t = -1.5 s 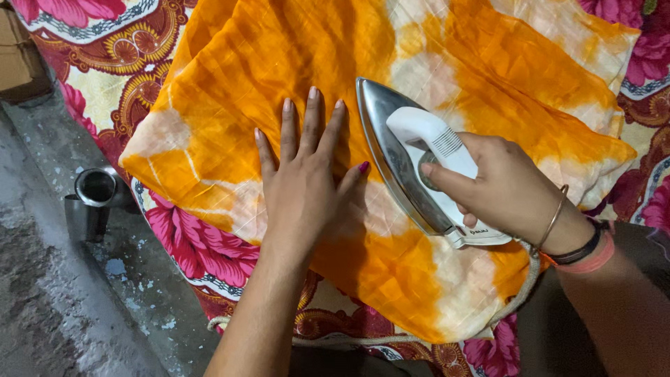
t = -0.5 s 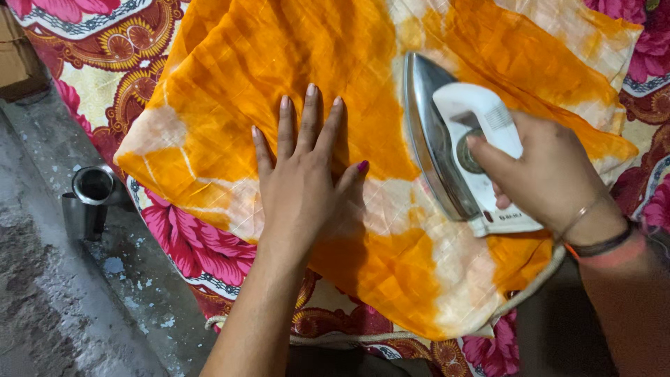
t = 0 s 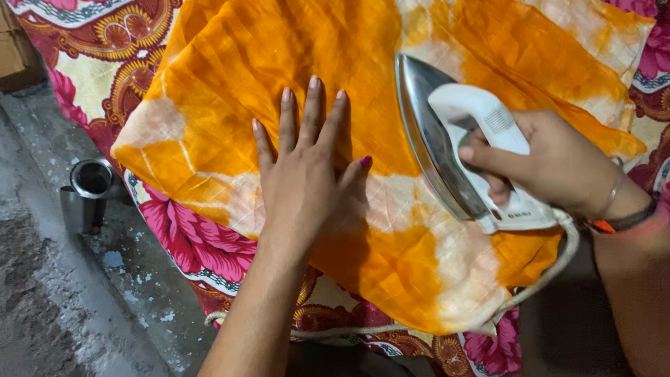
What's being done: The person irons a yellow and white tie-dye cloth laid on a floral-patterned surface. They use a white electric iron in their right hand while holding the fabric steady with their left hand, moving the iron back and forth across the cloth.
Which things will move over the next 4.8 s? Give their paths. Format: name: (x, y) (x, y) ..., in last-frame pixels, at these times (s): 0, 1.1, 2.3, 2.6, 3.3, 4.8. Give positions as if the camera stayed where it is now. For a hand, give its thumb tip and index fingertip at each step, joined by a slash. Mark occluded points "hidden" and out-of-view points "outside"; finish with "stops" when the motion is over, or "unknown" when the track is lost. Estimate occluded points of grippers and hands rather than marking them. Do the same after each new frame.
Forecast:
white and steel electric iron: (469, 149) (436, 171) (426, 165) (423, 163) (424, 163) (441, 139)
left hand: (365, 163)/(340, 94) (366, 163)/(340, 93) (370, 173)/(331, 88) stops
right hand: (462, 153)/(477, 171) (433, 187)/(441, 186) (419, 181)/(414, 154) (419, 175)/(412, 151) (416, 176)/(416, 150) (444, 128)/(457, 119)

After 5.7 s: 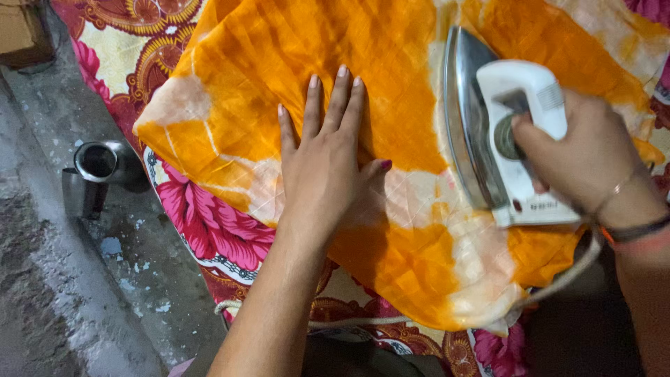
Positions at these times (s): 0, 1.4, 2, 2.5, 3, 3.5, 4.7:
white and steel electric iron: (505, 134) (459, 187) (450, 212) (428, 190) (423, 221) (418, 225) (483, 189)
left hand: (384, 168)/(355, 80) (366, 142)/(355, 81) (357, 139)/(355, 81) (363, 123)/(350, 77) (362, 125)/(350, 82) (358, 117)/(339, 77) (363, 136)/(340, 77)
right hand: (516, 126)/(521, 131) (457, 190)/(466, 197) (449, 216)/(451, 210) (424, 190)/(430, 181) (421, 226)/(423, 207) (420, 232)/(425, 214) (491, 180)/(506, 164)

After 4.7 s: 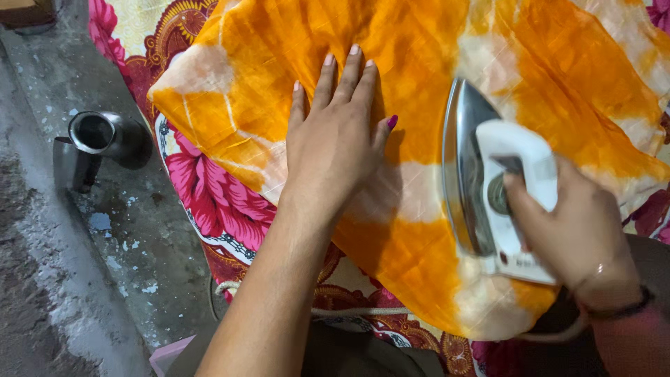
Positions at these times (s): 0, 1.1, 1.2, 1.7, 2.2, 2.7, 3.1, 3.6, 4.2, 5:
white and steel electric iron: (496, 188) (546, 134) (548, 117) (551, 158) (514, 83) (500, 134) (453, 69) (470, 133) (464, 171) (450, 208)
left hand: (383, 124)/(366, 62) (380, 130)/(366, 63) (381, 128)/(367, 60) (382, 128)/(366, 59) (384, 128)/(366, 59) (386, 129)/(367, 58) (387, 127)/(367, 57) (388, 125)/(365, 60) (361, 115)/(363, 54) (382, 108)/(364, 59)
right hand: (507, 179)/(521, 166) (561, 116)/(563, 122) (561, 100)/(561, 104) (542, 160)/(553, 167) (509, 80)/(520, 82) (498, 137)/(507, 133) (443, 58)/(458, 56) (469, 139)/(479, 137) (466, 180)/(480, 181) (450, 221)/(466, 216)

